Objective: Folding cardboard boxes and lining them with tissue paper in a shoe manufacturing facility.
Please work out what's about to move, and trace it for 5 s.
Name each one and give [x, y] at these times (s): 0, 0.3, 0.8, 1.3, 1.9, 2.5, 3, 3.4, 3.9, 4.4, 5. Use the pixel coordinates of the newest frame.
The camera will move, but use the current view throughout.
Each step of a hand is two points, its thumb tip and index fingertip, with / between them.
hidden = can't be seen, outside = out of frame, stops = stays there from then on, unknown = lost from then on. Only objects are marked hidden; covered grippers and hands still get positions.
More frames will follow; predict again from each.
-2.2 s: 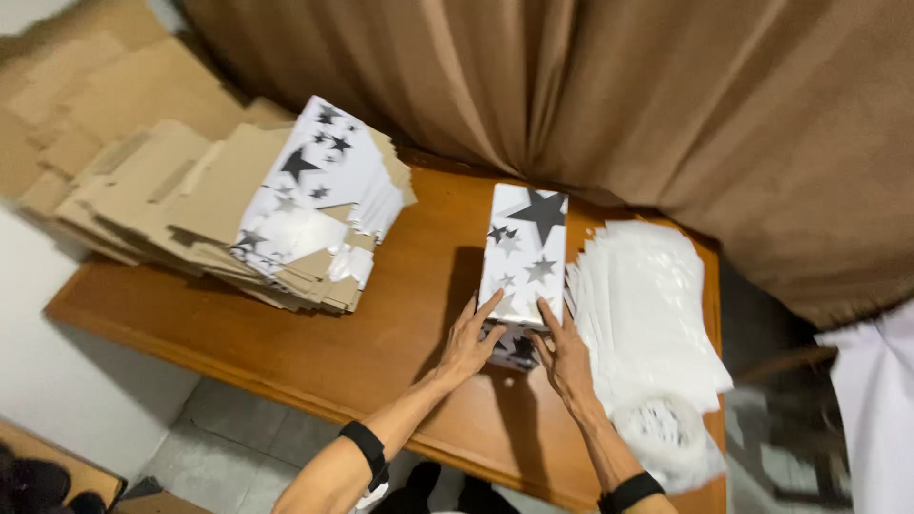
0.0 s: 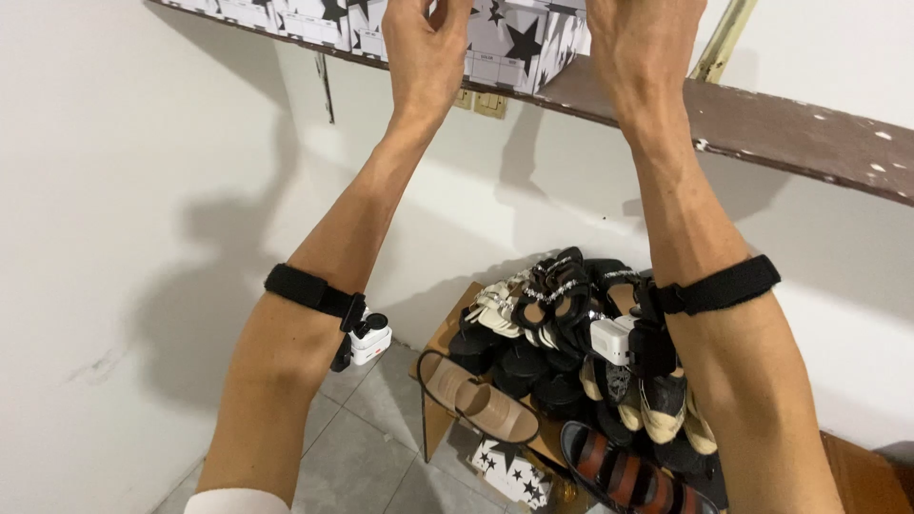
left hand: outside [477, 1]/outside [489, 41]/[483, 2] [492, 78]/[479, 33] [661, 304]/[649, 244] outside unknown
right hand: outside/[617, 8] outside [561, 2]/outside [551, 31]/outside [626, 306]/[697, 245] outside unknown

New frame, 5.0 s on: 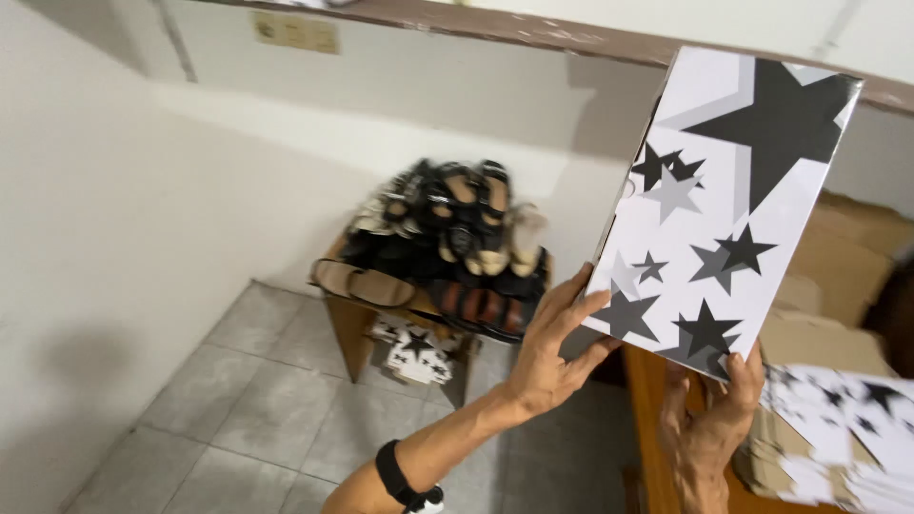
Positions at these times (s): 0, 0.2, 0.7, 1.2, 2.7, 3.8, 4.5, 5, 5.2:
white star-patterned shoe box: [721, 214] [583, 101] outside outside outside hidden hidden hidden hidden
left hand: [610, 341]/[608, 289] [479, 249]/[460, 188] outside outside outside [408, 116]/[409, 71] [577, 381]/[609, 361] [731, 370]/[753, 339] [763, 348]/[775, 309]
right hand: [682, 358]/[737, 348] [538, 253]/[567, 236] outside outside outside [397, 95]/[423, 56] [598, 434]/[640, 441] [782, 463]/[822, 484] [863, 493]/[900, 506]

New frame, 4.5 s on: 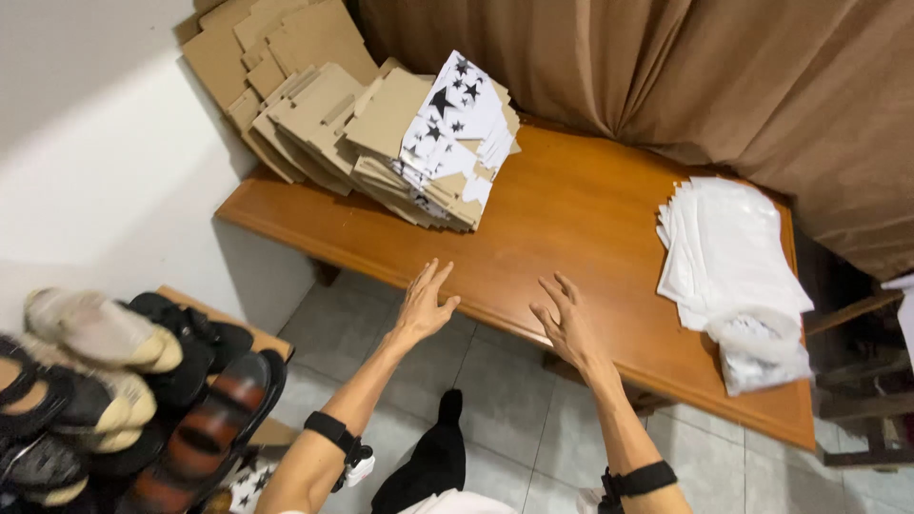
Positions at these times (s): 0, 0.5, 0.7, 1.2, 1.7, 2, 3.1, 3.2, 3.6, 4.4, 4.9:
folding star-patterned cardboard shoe box: [436, 131] [436, 131] [436, 131] [451, 93] [498, 72] [572, 96] [574, 194] [575, 197] [573, 195] [574, 191] [574, 200]
left hand: [456, 298]/[448, 261] [455, 176]/[439, 145] [439, 144]/[417, 113] [445, 137]/[422, 102] [501, 93]/[495, 88] [538, 87]/[537, 81] [556, 156]/[540, 144] [555, 166]/[540, 147] [532, 154]/[526, 148] [545, 188]/[543, 177] [547, 190]/[545, 175]
right hand: [534, 305]/[542, 276] [559, 198]/[566, 186] [572, 171]/[576, 160] [581, 148]/[582, 142] [570, 151]/[569, 147] [592, 148]/[604, 125] [575, 220]/[573, 220] [573, 218]/[576, 223] [566, 189]/[575, 197] [580, 188]/[585, 164] [624, 199]/[643, 197]

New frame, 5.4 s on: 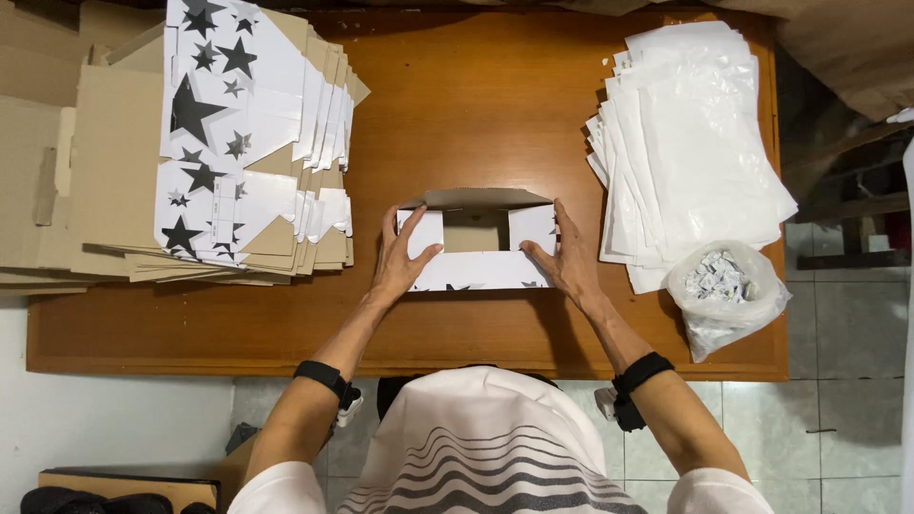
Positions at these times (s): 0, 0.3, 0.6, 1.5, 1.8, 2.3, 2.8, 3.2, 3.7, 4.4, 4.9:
folding star-patterned cardboard shoe box: [477, 246] [479, 247] [481, 247] [476, 251] [484, 185] [475, 201] [473, 199] [482, 203] [478, 202] [485, 194] [486, 202]
white tissue paper sheet: [703, 137] [703, 137] [703, 137] [703, 137] [703, 137] [703, 137] [703, 137] [703, 137] [703, 137] [703, 137] [725, 131]
left hand: [441, 249]/[422, 209] [435, 244]/[411, 210] [420, 234]/[416, 212] [394, 215]/[396, 237] [371, 192]/[386, 191] [405, 228]/[397, 216] [401, 230]/[391, 214] [416, 232]/[411, 212] [409, 262]/[414, 235] [426, 251]/[414, 247] [417, 238]/[410, 200]
right hand: [520, 247]/[560, 200] [523, 245]/[563, 198] [544, 221]/[551, 206] [560, 203]/[557, 218] [605, 173]/[566, 177] [547, 208]/[555, 208] [557, 212]/[558, 212] [551, 219]/[555, 202] [545, 248]/[546, 222] [641, 208]/[660, 188] [687, 206]/[688, 206]

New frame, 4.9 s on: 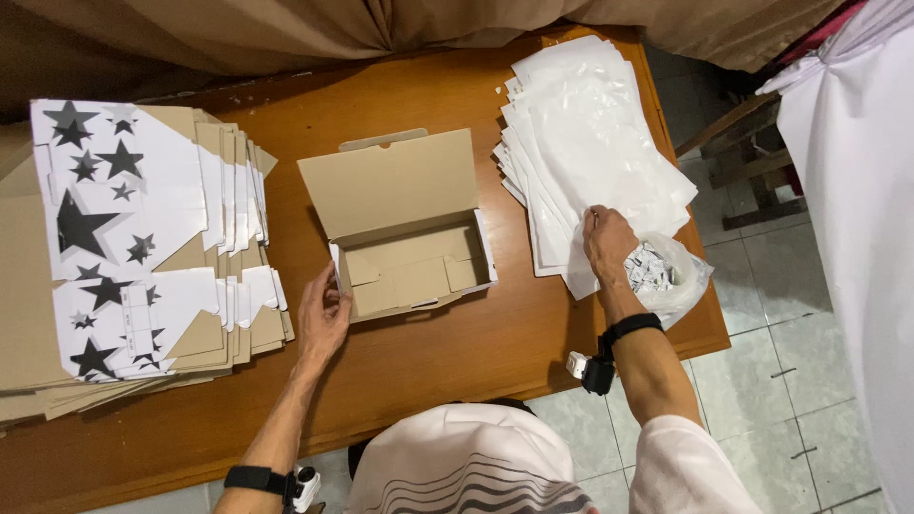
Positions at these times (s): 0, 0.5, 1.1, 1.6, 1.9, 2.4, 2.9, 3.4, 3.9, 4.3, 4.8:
folding star-patterned cardboard shoe box: [407, 247] [398, 248] [412, 269] [420, 269] [420, 269] [420, 269] [420, 269] [420, 269] [415, 249] [414, 252] [419, 245]
white tissue paper sheet: [600, 143] [455, 207] [395, 269] [427, 287] [419, 292] [425, 284] [419, 283] [414, 291] [419, 272] [432, 266] [432, 266]
left hand: [347, 296]/[333, 261] [339, 301]/[333, 265] [355, 314]/[356, 292] [396, 317]/[394, 297] [401, 310]/[394, 299] [397, 289]/[395, 275] [386, 298]/[388, 292] [393, 320]/[389, 305] [390, 293]/[385, 265] [381, 261]/[371, 241] [378, 253]/[368, 225]
right hand: [591, 212]/[592, 212] [423, 269]/[428, 262] [387, 292]/[387, 289] [455, 301]/[454, 285] [449, 299]/[435, 285] [449, 307]/[427, 283] [451, 298]/[422, 273] [435, 302]/[445, 282] [541, 261]/[548, 259] [622, 283]/[651, 244] [614, 279]/[614, 263]

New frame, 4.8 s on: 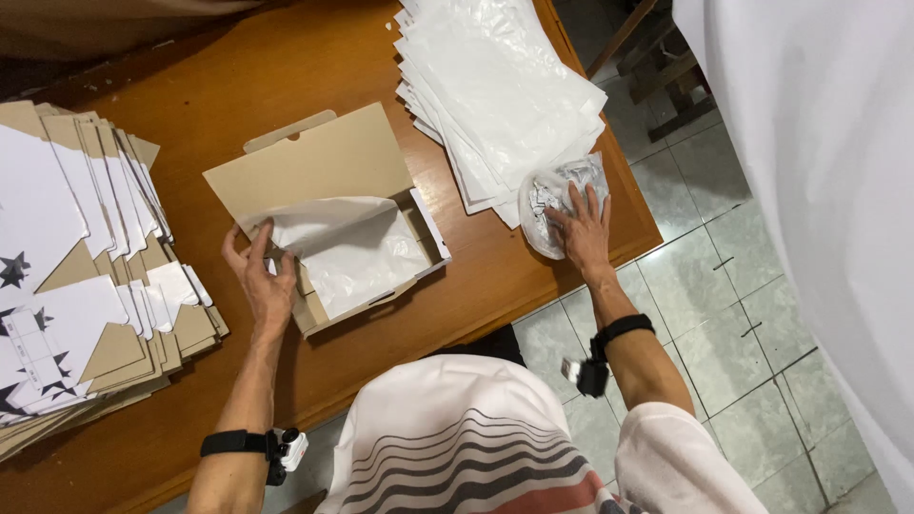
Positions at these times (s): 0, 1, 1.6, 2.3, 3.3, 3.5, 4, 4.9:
folding star-patterned cardboard shoe box: [340, 236] [358, 247] [358, 247] [358, 247] [342, 239] [343, 238] [346, 239] [350, 259]
white tissue paper sheet: [354, 254] [354, 254] [361, 272] [356, 275] [349, 261] [349, 261] [349, 261] hidden
left hand: [295, 253]/[276, 225] [294, 257]/[236, 223] [302, 314]/[323, 301] [341, 298]/[345, 286] [287, 330]/[283, 290] [310, 329]/[283, 288] [308, 323]/[284, 292] [311, 323]/[297, 286]
right hand: [552, 229]/[549, 213] [393, 238]/[398, 183] [430, 264]/[409, 265] [378, 273]/[384, 271] [432, 278]/[418, 237] [422, 274]/[420, 236] [419, 231]/[413, 176] [401, 302]/[386, 260]

